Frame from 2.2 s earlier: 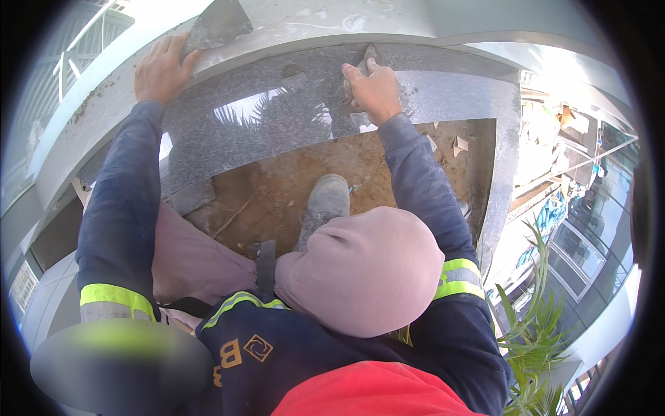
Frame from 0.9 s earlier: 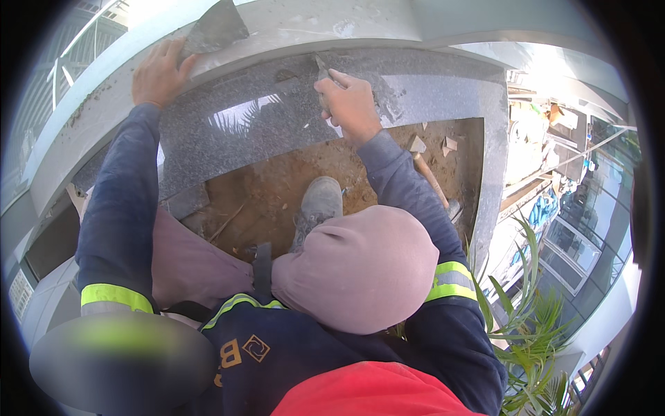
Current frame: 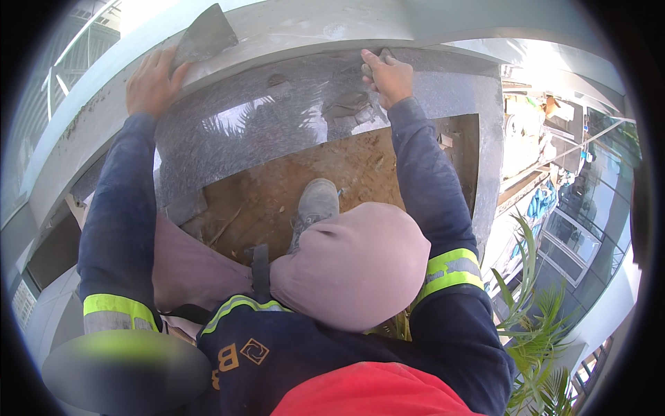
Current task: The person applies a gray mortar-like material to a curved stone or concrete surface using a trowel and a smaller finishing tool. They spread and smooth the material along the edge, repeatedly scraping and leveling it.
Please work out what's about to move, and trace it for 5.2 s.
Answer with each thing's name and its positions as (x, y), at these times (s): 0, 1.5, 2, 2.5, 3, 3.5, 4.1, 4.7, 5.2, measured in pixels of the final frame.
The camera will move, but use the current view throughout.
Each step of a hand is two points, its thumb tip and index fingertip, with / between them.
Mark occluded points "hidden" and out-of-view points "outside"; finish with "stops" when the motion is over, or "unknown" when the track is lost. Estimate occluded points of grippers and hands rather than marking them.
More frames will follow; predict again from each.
narrow putty knife: (383, 54) (397, 64) (332, 73) (309, 96) (299, 94) (332, 69) (334, 70) (401, 91) (354, 104)
right hand: (364, 55)/(382, 59) (412, 62)/(410, 69) (351, 67)/(350, 68) (333, 116)/(326, 96) (327, 113)/(315, 98) (346, 92)/(339, 72) (354, 88)/(344, 69) (420, 98)/(413, 94) (377, 102)/(374, 97)

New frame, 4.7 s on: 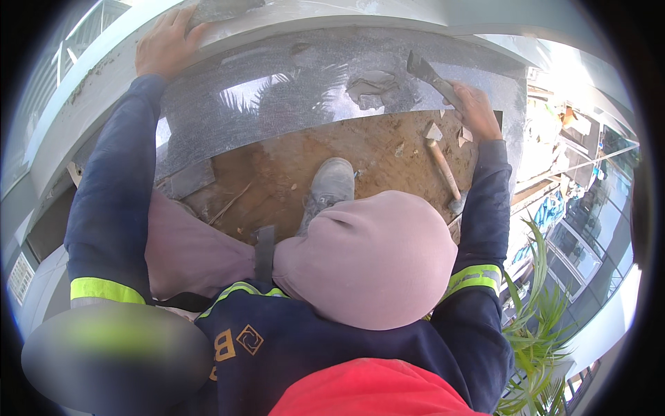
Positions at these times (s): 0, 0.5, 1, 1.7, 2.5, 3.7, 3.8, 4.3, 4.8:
narrow putty knife: (431, 76) (381, 83) (352, 52) (354, 49) (353, 44) (342, 44) (336, 45) (328, 45) (320, 46)
right hand: (451, 86)/(443, 82) (406, 84)/(402, 78) (368, 78)/(366, 54) (364, 74)/(361, 52) (370, 69)/(363, 48) (361, 69)/(354, 48) (352, 72)/(346, 50) (341, 76)/(335, 53) (339, 75)/(331, 52)

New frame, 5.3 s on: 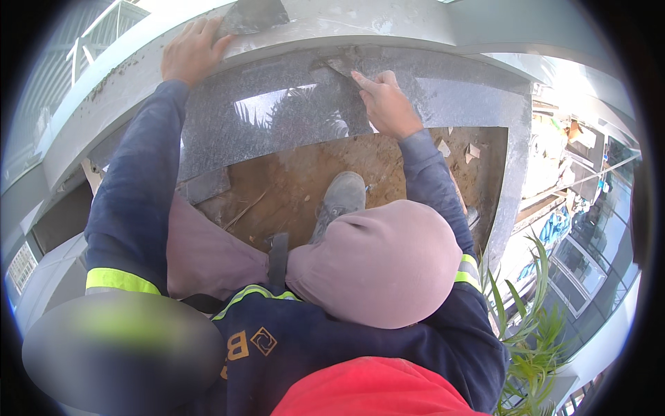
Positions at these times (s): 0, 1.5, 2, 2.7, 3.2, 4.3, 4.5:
wide metal trowel: (255, 17) (257, 14) (277, 5) (395, 72) (313, 16) (134, 96) (127, 81)
narrow putty knife: (344, 71) (328, 75) (395, 108) (453, 91) (422, 84) (257, 90) (308, 92)
left hand: (229, 34)/(217, 19) (232, 32)/(221, 17) (253, 33)/(240, 10) (345, 97)/(347, 42) (264, 58)/(255, 3) (115, 147)/(97, 105) (108, 137)/(93, 95)
right hand: (366, 93)/(356, 74) (341, 91)/(336, 78) (418, 138)/(409, 117) (463, 143)/(472, 111) (429, 97)/(427, 91) (257, 73)/(256, 78) (303, 89)/(308, 94)

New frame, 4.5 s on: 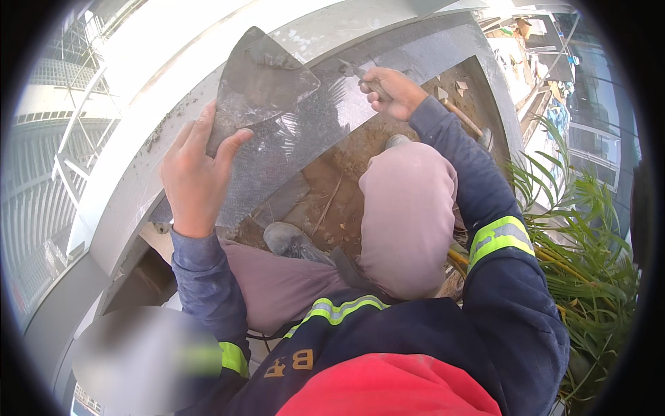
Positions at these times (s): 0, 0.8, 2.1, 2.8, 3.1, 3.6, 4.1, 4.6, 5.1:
wide metal trowel: (260, 81) (199, 74) (203, 136) (197, 145) (177, 136) (206, 126) (212, 127) (206, 129) (210, 123)
narrow putty knife: (364, 79) (392, 52) (385, 44) (372, 51) (373, 66) (387, 69) (325, 96) (322, 79) (324, 77)
left hand: (243, 133)/(210, 102) (214, 122)/(170, 103) (223, 178)/(185, 158) (219, 194)/(181, 174) (186, 195)/(148, 172) (205, 176)/(172, 148) (206, 174)/(173, 149) (207, 171)/(171, 150) (211, 165)/(175, 142)
right hand: (361, 78)/(364, 81) (403, 58)/(400, 45) (393, 48)/(390, 38) (383, 55)/(380, 46) (387, 73)/(381, 60) (403, 68)/(393, 71) (352, 92)/(339, 87) (342, 100)/(331, 83) (347, 91)/(334, 77)

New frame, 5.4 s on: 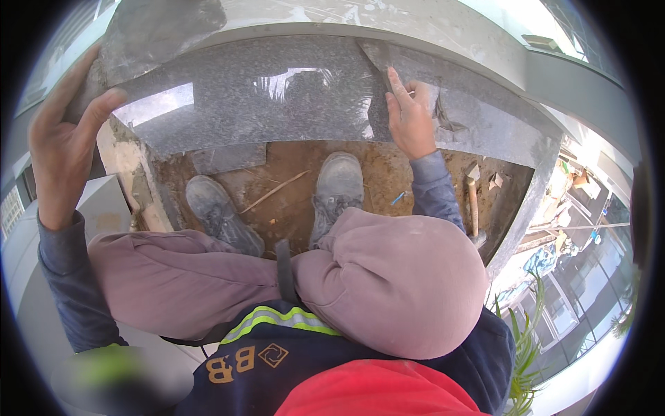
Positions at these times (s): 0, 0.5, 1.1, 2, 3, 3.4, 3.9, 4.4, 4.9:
wide metal trowel: (154, 35) (166, 30) (168, 31) (178, 31) (183, 35) (217, 34) (241, 53) (194, 19) (201, 24)
narrow putty knife: (381, 60) (376, 60) (353, 58) (380, 57) (334, 56) (351, 81) (325, 78) (349, 61) (343, 55)
left hand: (116, 98)/(102, 49) (122, 89)/(110, 41) (124, 90)/(111, 42) (120, 88)/(111, 41) (124, 90)/(115, 41) (166, 85)/(157, 36) (189, 88)/(191, 39) (146, 66)/(133, 26) (147, 64)/(136, 28)
right hand: (388, 96)/(390, 70) (388, 94)/(385, 70) (359, 94)/(361, 67) (400, 60)/(399, 59) (340, 95)/(340, 68) (376, 109)/(370, 79) (367, 115)/(352, 80) (361, 96)/(362, 71) (350, 92)/(350, 68)

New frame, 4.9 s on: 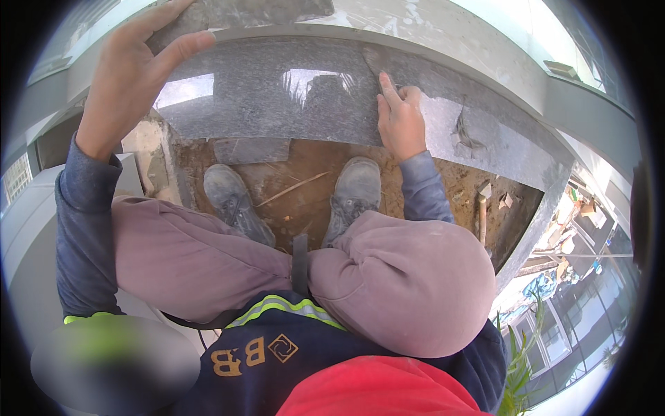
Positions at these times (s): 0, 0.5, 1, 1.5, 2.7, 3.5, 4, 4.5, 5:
wide metal trowel: (255, 12) (237, 14) (242, 12) (216, 18) (237, 22) (257, 12) (239, 12) (241, 20) (232, 18)
narrow putty knife: (377, 63) (361, 60) (349, 59) (426, 86) (381, 63) (401, 69) (449, 87) (423, 82) (408, 64)
left hand: (197, 42)/(187, 5) (192, 45)/(178, 2) (187, 47)/(177, 4) (175, 50)/(162, 3) (193, 56)/outside (191, 44)/(188, 3) (178, 40)/(165, 1) (193, 46)/outside (177, 55)/(165, 3)
right hand: (380, 100)/(382, 77) (371, 97)/(372, 71) (354, 96)/(354, 73) (447, 96)/(441, 93) (383, 103)/(387, 78) (402, 104)/(405, 80) (470, 100)/(464, 101) (445, 86)/(441, 92) (426, 65)/(432, 77)

